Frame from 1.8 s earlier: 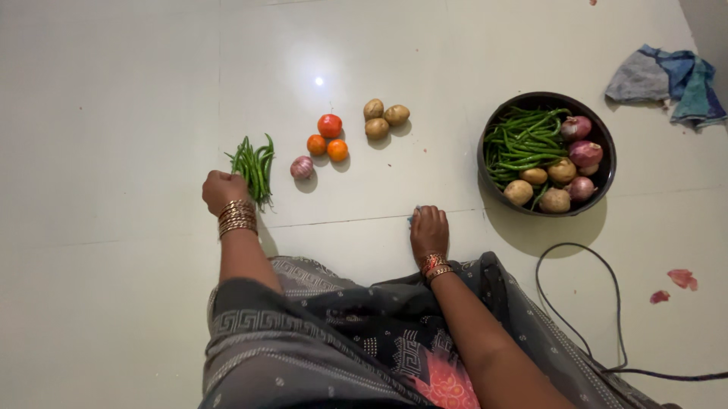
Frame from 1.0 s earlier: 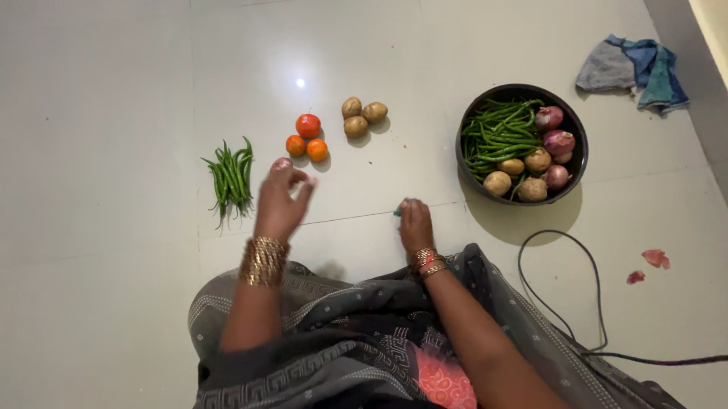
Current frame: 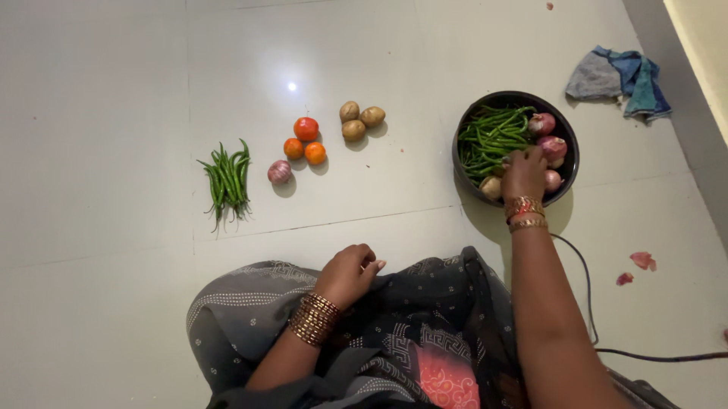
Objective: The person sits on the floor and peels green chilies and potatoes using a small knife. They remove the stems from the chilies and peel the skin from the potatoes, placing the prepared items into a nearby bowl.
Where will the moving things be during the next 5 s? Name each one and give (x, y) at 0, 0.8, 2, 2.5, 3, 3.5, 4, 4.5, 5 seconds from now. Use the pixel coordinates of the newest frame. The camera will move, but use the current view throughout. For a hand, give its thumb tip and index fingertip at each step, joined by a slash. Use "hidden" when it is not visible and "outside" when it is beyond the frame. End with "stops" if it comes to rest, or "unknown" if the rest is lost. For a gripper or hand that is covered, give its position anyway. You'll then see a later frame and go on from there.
green chili: hidden (371, 188) (390, 215) (385, 215) (400, 220) (402, 219) (394, 208) (398, 217) (404, 215)
small blue-grey cloth: (507, 161) (382, 199) (390, 213) (385, 213) (402, 212) (405, 210) (388, 211) (398, 212) (408, 209)
left hand: (384, 263)/(371, 263) (378, 221)/(372, 213) (378, 232)/(380, 230) (376, 230)/(376, 229) (391, 239)/(388, 240) (393, 237)/(390, 243) (383, 231)/(381, 235) (388, 235)/(388, 239) (390, 236)/(390, 247)
right hand: (506, 164)/(511, 157) (376, 189)/(370, 197) (394, 202)/(384, 213) (389, 208)/(374, 217) (417, 199)/(402, 206) (415, 199)/(401, 206) (392, 207)/(377, 216) (406, 202)/(391, 211) (419, 198)/(403, 206)

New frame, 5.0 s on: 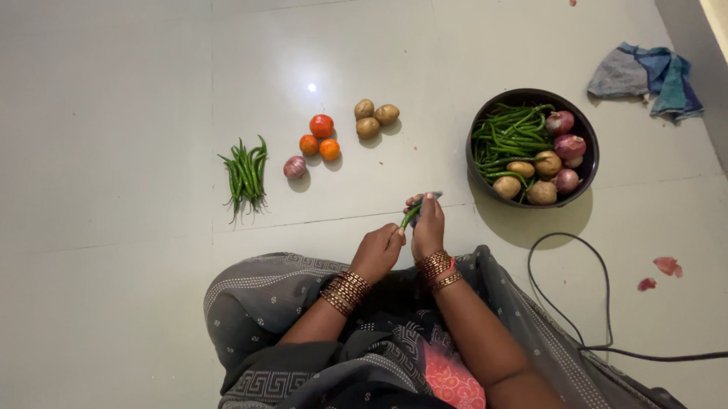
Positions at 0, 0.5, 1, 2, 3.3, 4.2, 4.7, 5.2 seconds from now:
small blue-grey cloth: (419, 206) (398, 208) (401, 209) (409, 209) (398, 210) (408, 210) (396, 214) (417, 207)
left hand: (399, 231)/(399, 242) (391, 222)/(388, 234) (394, 226)/(393, 228) (401, 226)/(400, 236) (390, 222)/(391, 224) (394, 224)/(396, 230) (388, 220)/(386, 217) (405, 235)/(402, 232)
right hand: (430, 195)/(414, 203) (405, 203)/(389, 212) (406, 202)/(391, 211) (421, 197)/(405, 205) (404, 204)/(387, 214) (416, 198)/(401, 208) (412, 203)/(393, 211) (435, 192)/(420, 201)

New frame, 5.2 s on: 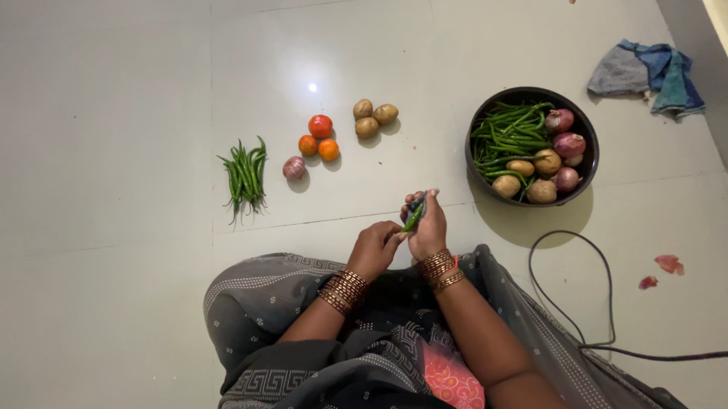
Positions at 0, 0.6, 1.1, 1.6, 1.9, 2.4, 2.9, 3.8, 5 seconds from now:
green chili: (415, 216) (416, 214) (406, 201) (411, 212) (411, 202) (414, 205) (417, 214) stops
small blue-grey cloth: (416, 207) (419, 206) (397, 209) (408, 210) (399, 210) (406, 209) (422, 206) (408, 209) (412, 210)
left hand: (404, 235)/(401, 233) (404, 232)/(405, 242) (393, 224)/(390, 237) (402, 230)/(400, 242) (397, 225)/(395, 235) (400, 229)/(399, 236) (409, 237)/(405, 249) (397, 226)/(398, 236) (402, 230)/(399, 244)
right hand: (434, 191)/(419, 200) (433, 195)/(418, 202) (405, 204)/(388, 213) (418, 198)/(403, 207) (410, 201)/(394, 210) (413, 200)/(398, 208) (435, 192)/(420, 201) (418, 197)/(401, 208) (425, 196)/(410, 206)

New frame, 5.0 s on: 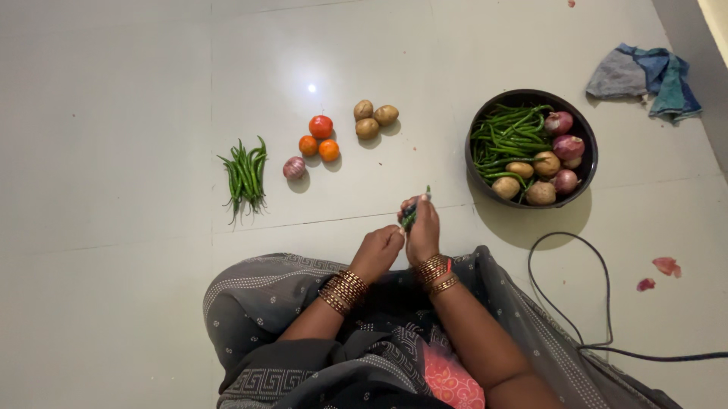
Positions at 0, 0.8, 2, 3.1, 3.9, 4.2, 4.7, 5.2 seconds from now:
green chili: (417, 210) (416, 216) (405, 201) (418, 218) (416, 213) (410, 202) (418, 206) (402, 195)
small blue-grey cloth: (412, 210) (422, 207) (398, 215) (418, 209) (414, 210) (397, 212) (403, 214) (391, 207)
left hand: (402, 230)/(398, 244) (401, 230)/(396, 240) (389, 219)/(392, 223) (406, 235)/(401, 241) (401, 231)/(400, 239) (392, 223)/(392, 233) (397, 228)/(396, 238) (380, 217)/(384, 236)
right hand: (425, 196)/(409, 206) (432, 192)/(419, 202) (410, 204)/(390, 214) (433, 192)/(420, 204) (429, 195)/(411, 207) (408, 205)/(390, 216) (415, 202)/(397, 213) (389, 208)/(374, 215)

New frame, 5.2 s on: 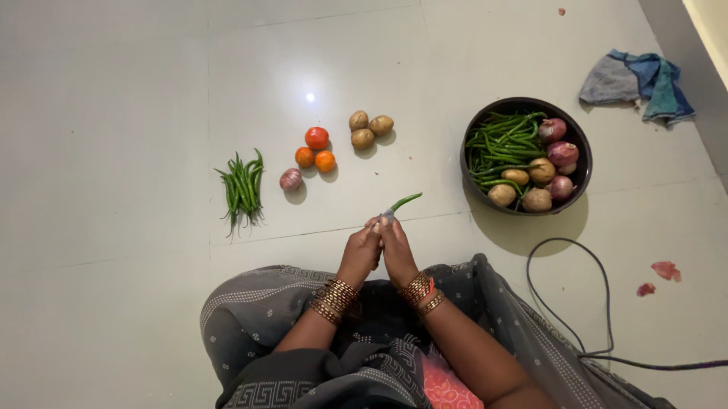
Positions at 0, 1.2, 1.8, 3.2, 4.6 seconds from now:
green chili: (398, 204) (411, 227) (411, 223) (409, 220) (411, 216)
small blue-grey cloth: (387, 217) (413, 220) (408, 221) (405, 221) (401, 223)
left hand: (376, 227)/(382, 246) (404, 246)/(402, 258) (401, 241)/(399, 253) (397, 239)/(396, 245) (393, 237)/(395, 230)
right hand: (385, 218)/(370, 225) (425, 207)/(412, 214) (420, 208)/(406, 216) (414, 210)/(400, 219) (410, 216)/(395, 225)

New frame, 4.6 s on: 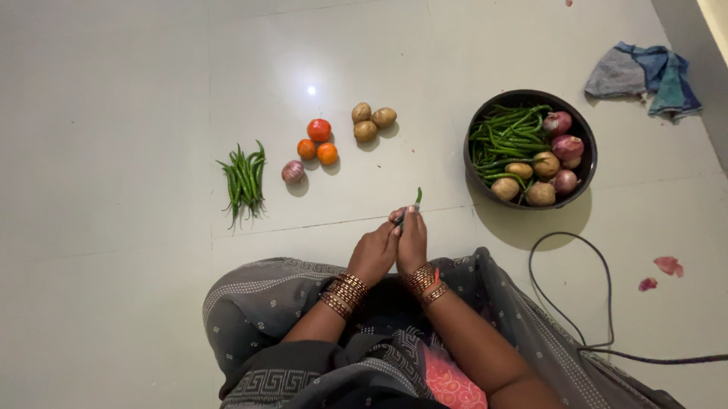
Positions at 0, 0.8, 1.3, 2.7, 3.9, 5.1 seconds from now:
left hand: (396, 229)/(398, 222) (399, 228)/(399, 238) (390, 226)/(392, 226) (396, 228)/(397, 241) (406, 234)/(405, 247) (393, 226)/(394, 223)
right hand: (414, 208)/(398, 217) (417, 204)/(406, 214) (410, 209)/(392, 219) (413, 203)/(397, 213) (429, 194)/(416, 204) (404, 207)/(388, 216)

